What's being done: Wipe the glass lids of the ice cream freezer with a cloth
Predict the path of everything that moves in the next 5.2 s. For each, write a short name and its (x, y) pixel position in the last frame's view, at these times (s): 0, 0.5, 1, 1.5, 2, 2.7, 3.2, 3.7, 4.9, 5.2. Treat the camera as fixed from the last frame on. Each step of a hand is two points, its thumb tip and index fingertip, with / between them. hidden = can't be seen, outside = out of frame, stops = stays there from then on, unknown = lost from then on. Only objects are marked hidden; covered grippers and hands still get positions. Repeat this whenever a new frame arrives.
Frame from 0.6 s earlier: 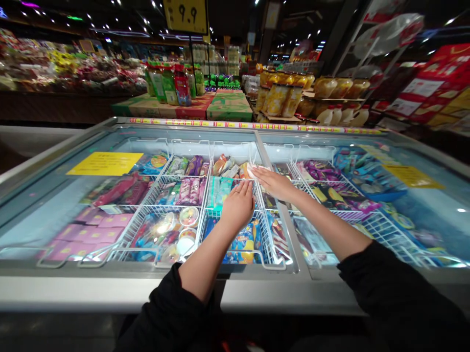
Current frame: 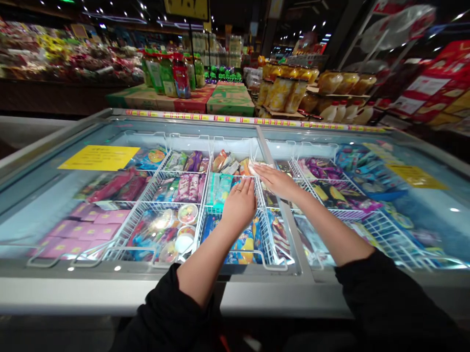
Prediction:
small white cloth: (253, 167) (250, 163) (257, 165) (251, 161) (252, 151) (250, 153) (249, 144) (250, 138) (248, 141) (251, 152)
left hand: (255, 195)/(253, 181) (252, 192)/(252, 180) (251, 172)/(249, 162) stops
right hand: (261, 176)/(251, 168) (255, 170)/(248, 162) (261, 173)/(253, 166) (257, 168)/(249, 160) (255, 158)/(247, 152) (255, 160)/(246, 154) (250, 152)/(244, 147) (250, 145)/(246, 141) (249, 147)/(244, 143) (255, 158)/(249, 151)

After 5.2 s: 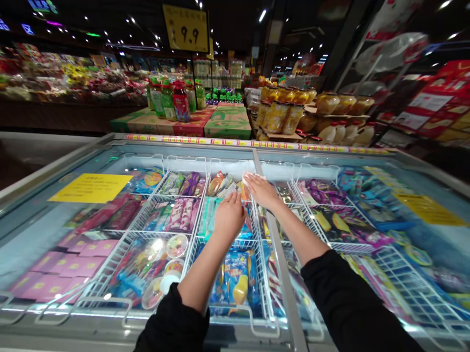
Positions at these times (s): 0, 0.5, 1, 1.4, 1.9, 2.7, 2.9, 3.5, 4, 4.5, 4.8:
small white cloth: (246, 179) (251, 163) (244, 167) (240, 158) (243, 156) (239, 158) (248, 154) (248, 151) (241, 158) (243, 150) (250, 153)
left hand: (240, 205)/(240, 194) (239, 182)/(236, 172) stops
right hand: (249, 185)/(244, 177) (250, 169)/(248, 164) (246, 174)/(239, 169) (241, 165)/(237, 160) (244, 162)/(241, 157) (242, 164)/(236, 160) (247, 159)/(245, 155) (247, 155)/(247, 151) (243, 164)/(237, 160) (243, 152)/(242, 149) (247, 157)/(249, 154)

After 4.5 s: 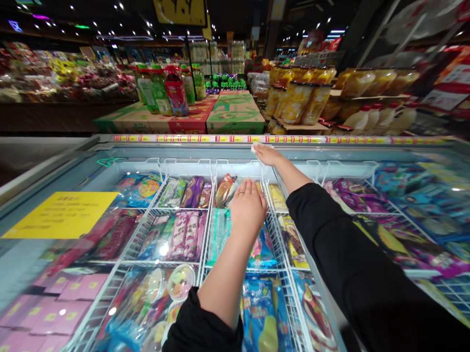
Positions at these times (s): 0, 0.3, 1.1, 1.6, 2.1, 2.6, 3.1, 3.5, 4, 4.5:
small white cloth: (256, 148) (265, 151) (258, 159) (260, 171) (269, 189) (276, 201) (275, 221) (287, 307) outside outside
left hand: (260, 195)/(254, 182) (260, 195)/(255, 182) (260, 194)/(254, 182) (260, 194)/(255, 181) (255, 196)/(255, 189) (254, 252)/(259, 230) (255, 266)/(261, 242) (254, 264)/(260, 242) (269, 351)/(281, 315) outside
right hand: (256, 151)/(254, 146) (262, 157)/(263, 152) (262, 165)/(256, 158) (264, 180)/(255, 171) (274, 199)/(265, 186) (282, 212)/(271, 197) (284, 234)/(271, 213) (305, 342)/(275, 297) outside outside

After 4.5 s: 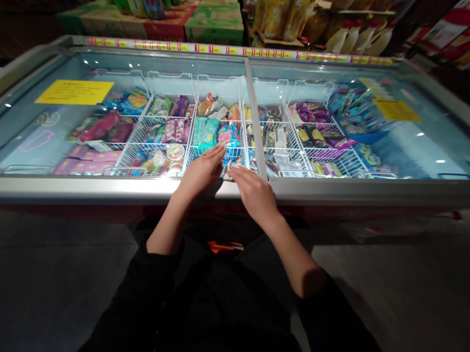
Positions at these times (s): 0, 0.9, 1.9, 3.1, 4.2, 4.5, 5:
small white cloth: (231, 173) (228, 182) (299, 184) (273, 174) (274, 163) (270, 167) (268, 163)
left hand: (219, 164)/(228, 150) (222, 165)/(230, 150) (245, 173)/(249, 154) (245, 173)/(249, 155) (255, 165)/(259, 149) (255, 169)/(259, 152) (255, 171)/(259, 153)
right hand: (240, 179)/(223, 173) (234, 194)/(224, 182) (302, 192)/(293, 181) (280, 186)/(271, 173) (279, 169)/(272, 160) (274, 179)/(263, 167) (265, 175)/(259, 162)

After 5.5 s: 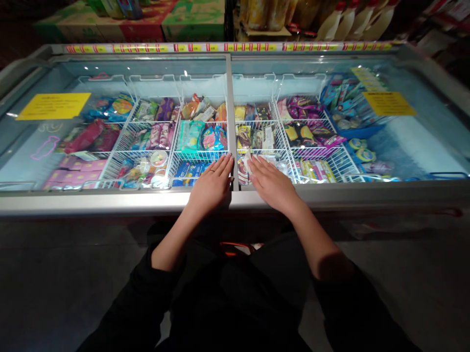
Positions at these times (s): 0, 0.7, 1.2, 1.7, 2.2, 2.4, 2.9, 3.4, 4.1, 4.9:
small white cloth: (249, 162) (243, 172) (253, 193) (264, 192) (268, 190) (238, 191) (250, 187) (264, 185) (248, 176) (249, 178)
right hand: (251, 177)/(242, 163) (248, 185)/(237, 174) (258, 206)/(245, 199) (270, 199)/(259, 183) (271, 195)/(265, 182) (244, 195)/(235, 184) (254, 193)/(244, 180) (266, 191)/(259, 176) (256, 185)/(246, 174) (262, 179)/(241, 176)

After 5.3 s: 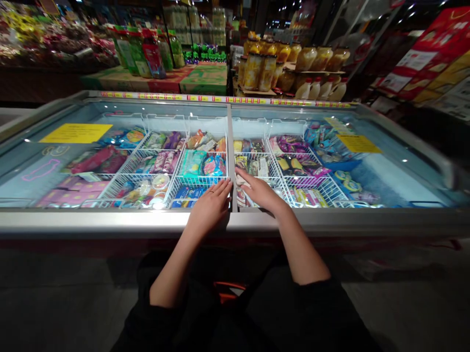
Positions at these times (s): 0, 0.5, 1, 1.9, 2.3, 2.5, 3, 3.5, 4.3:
small white cloth: (242, 180) (240, 173) (242, 171) (241, 171) (240, 155) (240, 162) (238, 160) (241, 154) (237, 156)
right hand: (245, 186)/(233, 168) (245, 175)/(237, 173) (253, 173)/(242, 169) (243, 175)/(237, 167) (243, 154)/(239, 156) (243, 164)/(237, 163) (243, 161)/(234, 156) (247, 158)/(236, 152) (243, 158)/(233, 151)

